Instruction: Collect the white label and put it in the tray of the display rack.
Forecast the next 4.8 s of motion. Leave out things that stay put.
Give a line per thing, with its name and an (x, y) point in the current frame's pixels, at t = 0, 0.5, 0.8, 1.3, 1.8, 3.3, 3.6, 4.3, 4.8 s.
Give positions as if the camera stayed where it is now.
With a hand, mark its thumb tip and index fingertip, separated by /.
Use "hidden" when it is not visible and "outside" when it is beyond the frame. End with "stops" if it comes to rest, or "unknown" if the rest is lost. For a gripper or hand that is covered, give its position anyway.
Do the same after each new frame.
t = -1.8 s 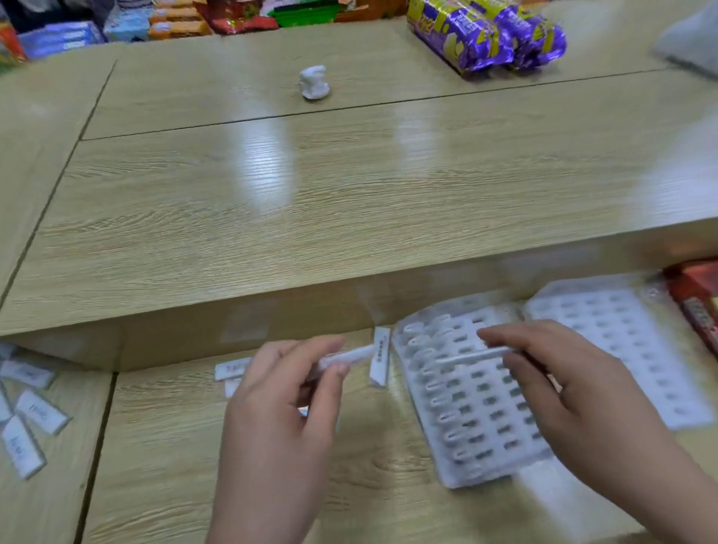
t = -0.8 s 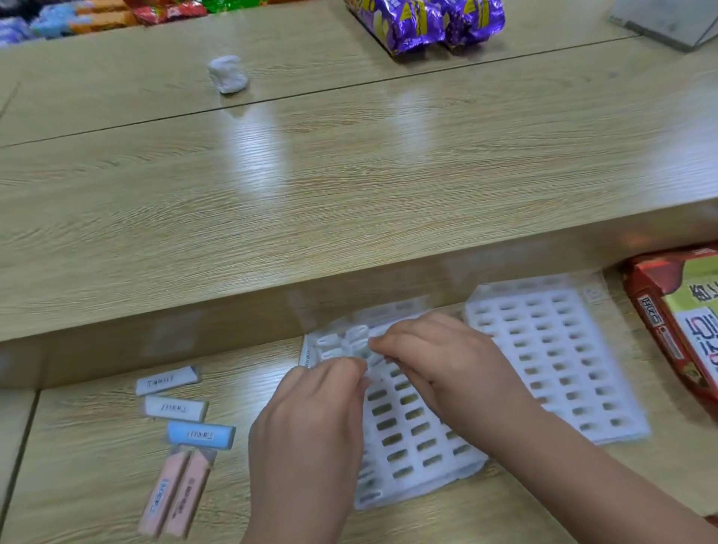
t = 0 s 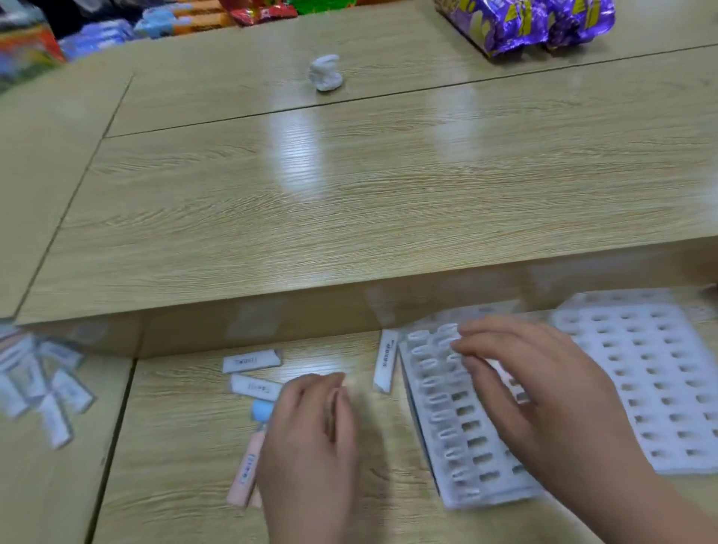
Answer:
white label: (386, 360) (374, 340) (345, 381) (398, 415) (504, 389) hidden hidden hidden hidden
white label: (251, 361) (267, 360) (256, 374) (302, 391) (469, 390) hidden hidden hidden hidden
white label: (256, 388) (256, 388) (256, 388) (256, 388) (256, 388) (256, 388) (256, 388) (228, 396) (505, 434)
blue label: (263, 412) (263, 412) (263, 412) (263, 412) (263, 412) (263, 412) (271, 419) (298, 445) (686, 437)
left hand: (342, 389)/(348, 375) (243, 378)/(250, 355) (251, 378)/(251, 376) (314, 407)/(298, 379) (486, 409)/(501, 407) (333, 452)/(327, 412) (231, 430)/(225, 394) (236, 408)/(218, 399) (489, 428)/(486, 430)
right hand: (472, 363)/(455, 350) (397, 415)/(377, 400) (343, 417)/(339, 364) (400, 443)/(400, 421) (518, 394)/(503, 376) (421, 435)/(396, 405) (289, 434)/(280, 400) (288, 457)/(292, 445) (655, 445)/(682, 426)

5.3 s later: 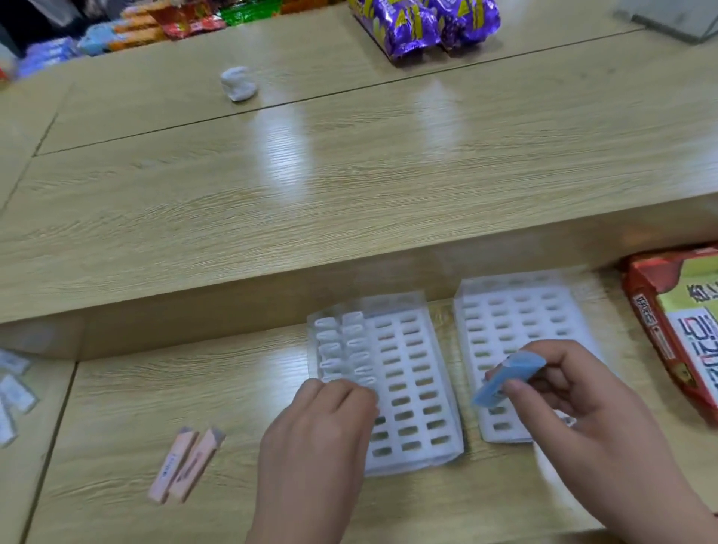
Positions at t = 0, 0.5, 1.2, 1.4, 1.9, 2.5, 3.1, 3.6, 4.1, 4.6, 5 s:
blue label: (508, 378) (521, 371) (410, 302) (404, 303) (401, 309) (401, 316) (407, 317) (500, 285) (489, 291) (475, 291) hidden
left hand: (364, 418)/(368, 421) (368, 404)/(367, 391) (391, 373)/(360, 306) (389, 376)/(361, 309) (388, 377)/(363, 312) (385, 378)/(358, 312) (386, 380)/(355, 313) (403, 412)/(366, 321) (505, 404)/(492, 366) (503, 454)/(483, 380) (427, 472)/(442, 424)
right hand: (504, 390)/(505, 369) (524, 381)/(524, 358) (417, 306)/(406, 295) (418, 308)/(404, 289) (424, 306)/(411, 293) (421, 308)/(416, 305) (427, 319)/(419, 312) (528, 275)/(516, 273) (507, 289)/(497, 280) (501, 300)/(481, 276) (391, 339)/(369, 326)

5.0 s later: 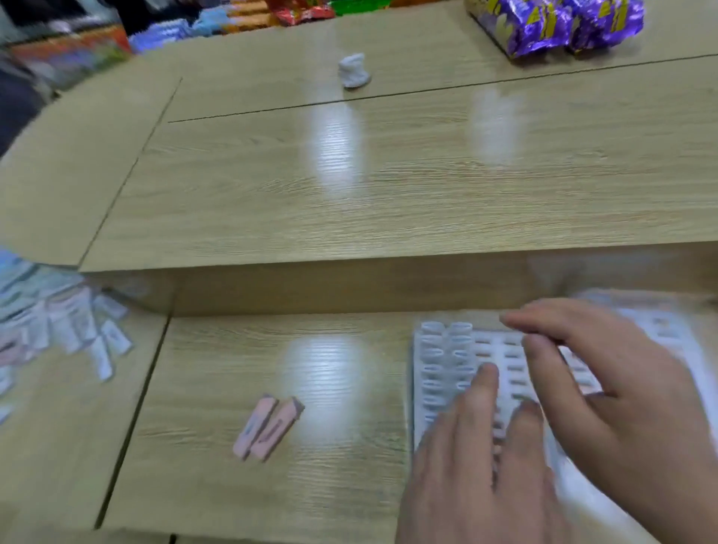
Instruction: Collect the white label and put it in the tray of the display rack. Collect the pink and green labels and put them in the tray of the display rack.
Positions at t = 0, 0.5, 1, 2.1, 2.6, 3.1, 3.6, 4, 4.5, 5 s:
pink label: (255, 426) (259, 410) (257, 394) (523, 337) (526, 334) (529, 336) (526, 345) (521, 350) (521, 350) hidden
pink label: (276, 430) (277, 429) (287, 410) (526, 331) (530, 326) (534, 331) (538, 336) (526, 335) (526, 335) hidden
left hand: (553, 480)/(565, 434) (249, 421)/(245, 397) (270, 384)/(253, 392) (547, 345)/(536, 334) (540, 342)/(537, 337) (539, 343)/(540, 339) (528, 358)/(527, 350) (490, 358)/(491, 327) outside unknown
right hand: (538, 338)/(503, 321) (273, 432)/(267, 392) (284, 408)/(291, 397) (543, 332)/(539, 331) (537, 326)/(527, 322) (534, 330)/(518, 325) (546, 348)/(534, 336) (568, 369)/(547, 352) outside unknown

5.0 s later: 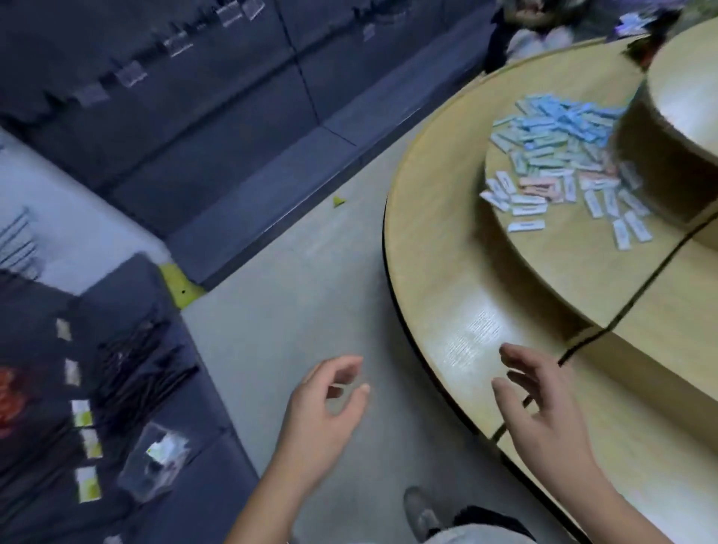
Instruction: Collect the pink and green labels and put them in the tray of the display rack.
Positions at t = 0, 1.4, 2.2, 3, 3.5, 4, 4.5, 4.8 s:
pile of blue, green, pink and white labels: (558, 157) (558, 157) (557, 148) (562, 141) (552, 148) (547, 148) (556, 133) (550, 144)
left hand: (366, 386)/(368, 365) (475, 177)/(518, 148) (525, 189)/(570, 168) (586, 185)/(612, 184) (563, 121)/(586, 107) (507, 210)/(552, 189) (550, 115)/(565, 100) (547, 103)/(561, 90)
right hand: (494, 385)/(500, 356) (494, 198)/(540, 205) (540, 178)/(583, 182) (594, 186)/(629, 204) (568, 175)/(606, 192) (572, 176)/(607, 188) (557, 173)/(593, 183) (546, 160)/(575, 192)

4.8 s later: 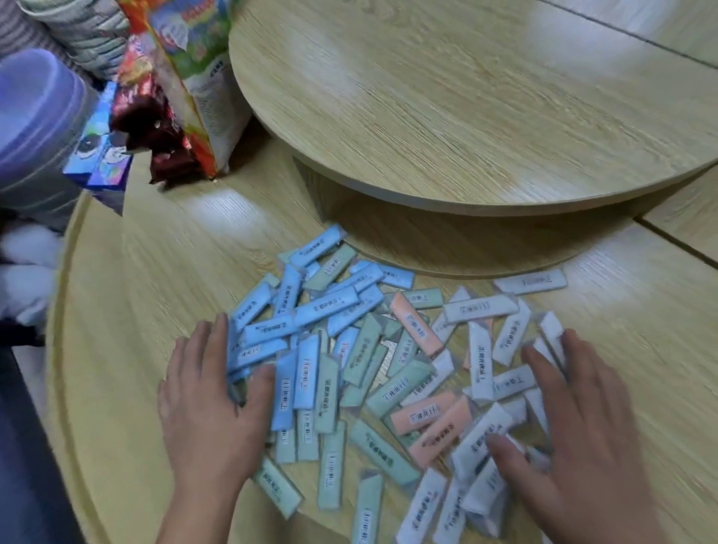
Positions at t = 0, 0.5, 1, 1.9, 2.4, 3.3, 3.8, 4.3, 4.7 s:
white label: (422, 507) (422, 507) (422, 507) (422, 507) outside outside (533, 525) (525, 444) hidden
pile of blue, green, pink and white labels: (376, 370) (383, 381) (376, 378) (388, 352) (377, 362) (377, 362) (377, 362) (375, 350) (352, 344)
left hand: (265, 363)/(222, 316) (246, 360)/(228, 331) (157, 432)/(140, 411) (348, 395)/(299, 355) (378, 517)/(336, 443) outside/(376, 489) (446, 516)/(378, 419) outside/(444, 419) (482, 491)/(405, 361)
right hand: (489, 423)/(522, 353) (498, 411)/(529, 350) (483, 475)/(505, 400) (453, 444)/(495, 368) outside outside (528, 534)/(536, 511) (481, 473)/(516, 356) (487, 405)/(541, 321)

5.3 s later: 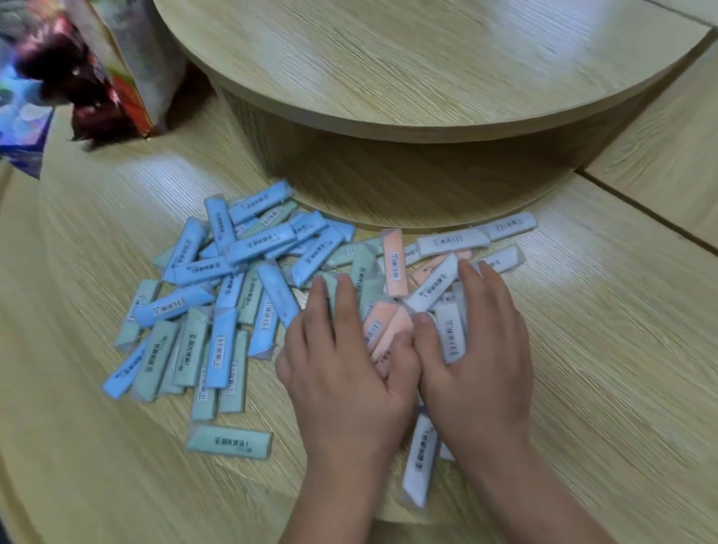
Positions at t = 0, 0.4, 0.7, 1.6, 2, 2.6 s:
bunch of green, pink and white labels: (402, 328) (394, 316) (403, 305) (423, 290) (433, 280) (426, 260)
left hand: (394, 326)/(339, 279) (378, 313)/(340, 281) (398, 290)/(343, 260) (442, 280)/(402, 257) (465, 270)/(440, 241) (453, 245)/(434, 225)
right hand: (425, 317)/(464, 262) (428, 311)/(443, 268) (438, 305)/(452, 262) (465, 309)/(456, 254) (480, 304)/(454, 250) (474, 276)/(445, 223)

